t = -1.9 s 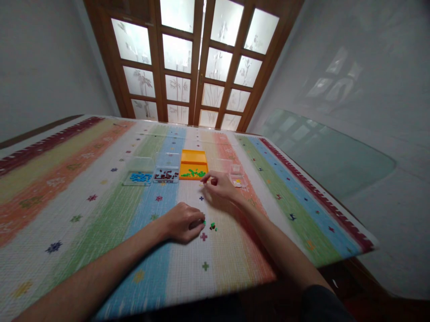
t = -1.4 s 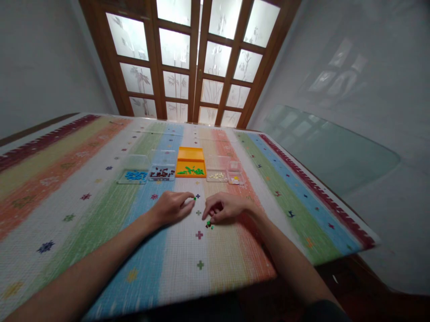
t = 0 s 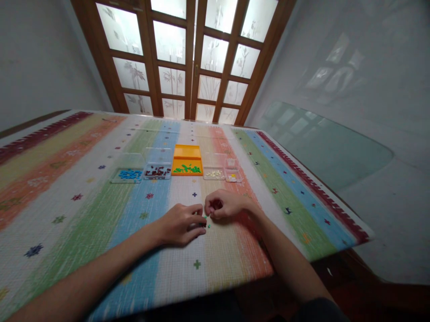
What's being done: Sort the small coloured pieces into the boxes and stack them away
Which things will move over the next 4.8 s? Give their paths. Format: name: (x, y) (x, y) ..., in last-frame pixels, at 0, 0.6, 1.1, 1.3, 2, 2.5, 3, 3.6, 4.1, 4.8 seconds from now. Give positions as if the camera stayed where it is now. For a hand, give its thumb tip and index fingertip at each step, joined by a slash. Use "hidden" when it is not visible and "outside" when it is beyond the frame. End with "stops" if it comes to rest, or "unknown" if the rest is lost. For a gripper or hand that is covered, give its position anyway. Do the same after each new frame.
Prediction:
bunch of small green pieces: (208, 225) (208, 225) (208, 225) (208, 225) (208, 225) (208, 225) (208, 225) (201, 221) (198, 223) (190, 171)
small dark brown pieces: (205, 224) hidden hidden hidden (153, 169) hidden hidden hidden hidden hidden
left hand: (204, 230)/(205, 227) (206, 223)/(208, 226) (197, 226)/(205, 228) (201, 215)/(207, 215) (153, 169)/(155, 168) (142, 163)/(150, 160) (197, 223)/(186, 211) (190, 203)/(180, 205) (190, 201)/(180, 206) (190, 199)/(182, 205)
right hand: (215, 217)/(210, 217) (213, 211)/(210, 211) (211, 212)/(208, 211) (210, 211)/(207, 210) (208, 214)/(207, 214) (209, 213)/(208, 213) (210, 234)/(204, 218) (201, 221)/(203, 220) (202, 227)/(198, 229) (192, 173)/(190, 173)

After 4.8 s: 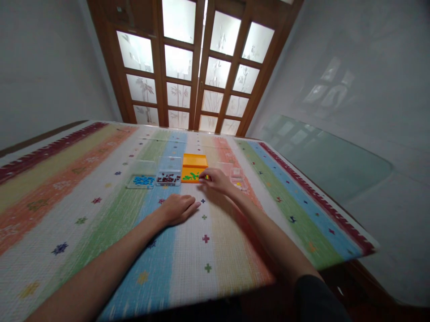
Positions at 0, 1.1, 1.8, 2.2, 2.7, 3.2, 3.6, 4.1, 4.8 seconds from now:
clear plastic box of blue pieces: (142, 180) (142, 180) (142, 180) (142, 179) (137, 174) (185, 188) (203, 195) stops
left hand: (199, 205)/(191, 211) (198, 205)/(190, 210) (147, 164)/(139, 156) (135, 168)/(133, 164) (127, 161)/(124, 162) (180, 171)/(175, 172) (193, 195)/(193, 176) (201, 210)/(199, 186) (202, 209)/(200, 193)
right hand: (200, 181)/(198, 181) (209, 187)/(203, 187) (214, 199)/(208, 197) (213, 201)/(207, 199) (213, 201)/(207, 197) (201, 216)/(205, 180) (206, 213)/(211, 180) (210, 208)/(213, 187) (211, 206)/(207, 197)

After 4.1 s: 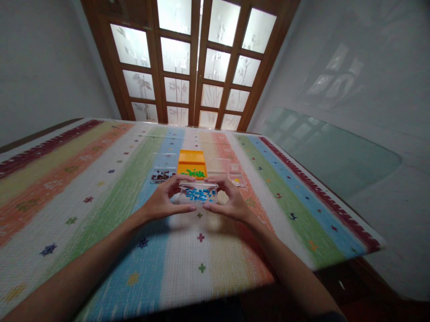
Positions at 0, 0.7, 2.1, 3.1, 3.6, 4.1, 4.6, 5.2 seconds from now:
clear plastic box of blue pieces: (199, 194) (198, 194) (199, 199) (197, 197) (193, 198) (193, 205) stops
clear plastic box of dark brown pieces: (163, 174) (163, 174) (163, 174) (159, 173) (171, 171) (198, 192) (200, 194) (201, 195)
left hand: (194, 209)/(193, 183) (196, 207)/(193, 190) (165, 183)/(161, 161) (160, 181)/(151, 167) (171, 181)/(162, 160) (197, 203)/(189, 182) (192, 201)/(197, 189) (193, 203)/(199, 189)
right hand: (204, 206)/(208, 184) (204, 204)/(200, 195) (206, 210)/(203, 188) (203, 209)/(199, 187) (197, 211)/(196, 186) (201, 206)/(208, 177) (206, 201)/(203, 187) (205, 203)/(202, 194)

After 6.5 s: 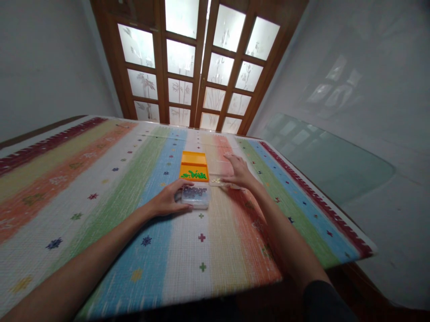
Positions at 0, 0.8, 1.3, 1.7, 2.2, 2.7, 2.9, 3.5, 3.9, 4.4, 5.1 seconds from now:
clear plastic box of cream pieces: (220, 178) (220, 178) (211, 190) (207, 190) (201, 188) (198, 188) (196, 189) (194, 192) stops
small clear box of yellow pieces: (239, 181) (239, 181) (239, 181) (239, 181) (239, 181) (239, 181) (239, 181) (239, 181) (238, 181) (234, 177) (201, 183)
left hand: (191, 207)/(194, 188) (192, 198)/(189, 173) (199, 206)/(194, 175) (198, 202)/(191, 176) (197, 202)/(191, 176) (191, 199)/(186, 175) (189, 202)/(188, 178) (189, 206)/(190, 182) (189, 206)/(190, 181) (179, 185)/(177, 163) (196, 198)/(190, 169)
right hand: (221, 178)/(222, 158) (224, 164)/(222, 161) (214, 175)/(207, 165) (203, 203)/(200, 182) (202, 200)/(198, 190) (202, 200)/(205, 174) (201, 202)/(201, 177) (238, 167)/(246, 153) (240, 174)/(242, 166) (237, 167)/(240, 163) (212, 193)/(214, 169)

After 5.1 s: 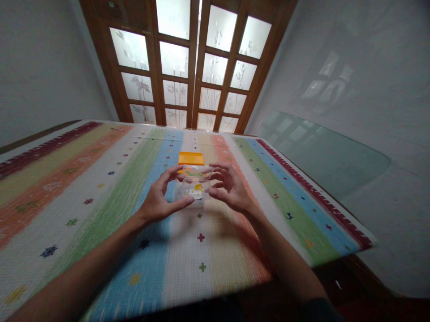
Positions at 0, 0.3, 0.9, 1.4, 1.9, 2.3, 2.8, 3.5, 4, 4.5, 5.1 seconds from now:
yellow hinged box of green pieces: (191, 164) (191, 164) (191, 164) (191, 164) (191, 164) (190, 166) (196, 163) (203, 169) (199, 169) (199, 169) (199, 173)
left hand: (192, 198)/(186, 169) (191, 196)/(189, 178) (192, 195)/(189, 179) (188, 191)/(185, 174) (188, 195)/(185, 175) (169, 173)/(179, 170) (165, 169)/(173, 169) (192, 192)/(177, 160) (186, 190)/(172, 156) (186, 195)/(179, 161) (185, 194)/(178, 164)
right hand: (208, 192)/(209, 167) (200, 200)/(199, 182) (200, 198)/(194, 187) (197, 193)/(198, 175) (210, 167)/(210, 163) (203, 168)/(204, 166) (211, 161)/(208, 164) (221, 165)/(217, 166) (216, 167)/(214, 167) (220, 156)/(213, 162) (220, 157)/(215, 157)

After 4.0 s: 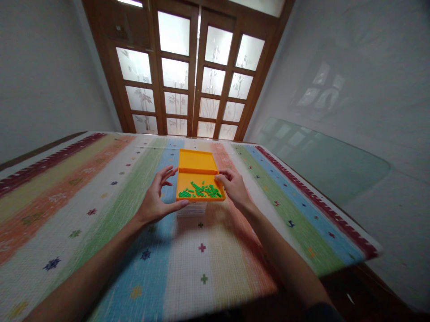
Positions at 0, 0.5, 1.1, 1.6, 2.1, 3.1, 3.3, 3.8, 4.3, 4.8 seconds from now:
clear plastic box of blue pieces: (191, 213) (191, 213) (191, 213) (191, 213) (191, 213) (192, 213) (191, 213) (187, 203) (194, 207) (198, 210)
clear plastic box of dark brown pieces: (192, 207) (192, 207) (192, 207) (192, 207) (192, 207) (192, 207) (191, 206) (187, 198) (194, 201) (198, 205)
yellow hinged box of green pieces: (200, 180) (200, 180) (200, 184) (200, 183) (224, 169) (220, 194) (219, 195) (204, 206) (196, 216) (196, 218)
clear plastic box of cream pieces: (191, 202) (191, 202) (191, 202) (191, 202) (191, 202) (192, 199) (191, 198) (187, 190) (194, 193) (198, 198)
small clear box of yellow pieces: (191, 193) (191, 193) (191, 193) (191, 193) (191, 193) (192, 192) (191, 192) (187, 183) (194, 187) (197, 191)
left hand: (187, 200)/(174, 167) (188, 204)/(181, 171) (186, 204)/(179, 173) (184, 204)/(178, 170) (186, 221)/(179, 176) (188, 217)/(183, 178) (186, 216)/(182, 178) (184, 209)/(178, 173) (191, 214)/(184, 175) (194, 217)/(189, 179)
right hand: (217, 176)/(215, 176) (219, 166)/(213, 171) (219, 167)/(215, 167) (213, 185)/(216, 164) (233, 172)/(240, 159) (224, 206)/(224, 182) (222, 210)/(221, 182) (210, 221)/(213, 181) (205, 221)/(211, 176) (206, 219)/(207, 181)

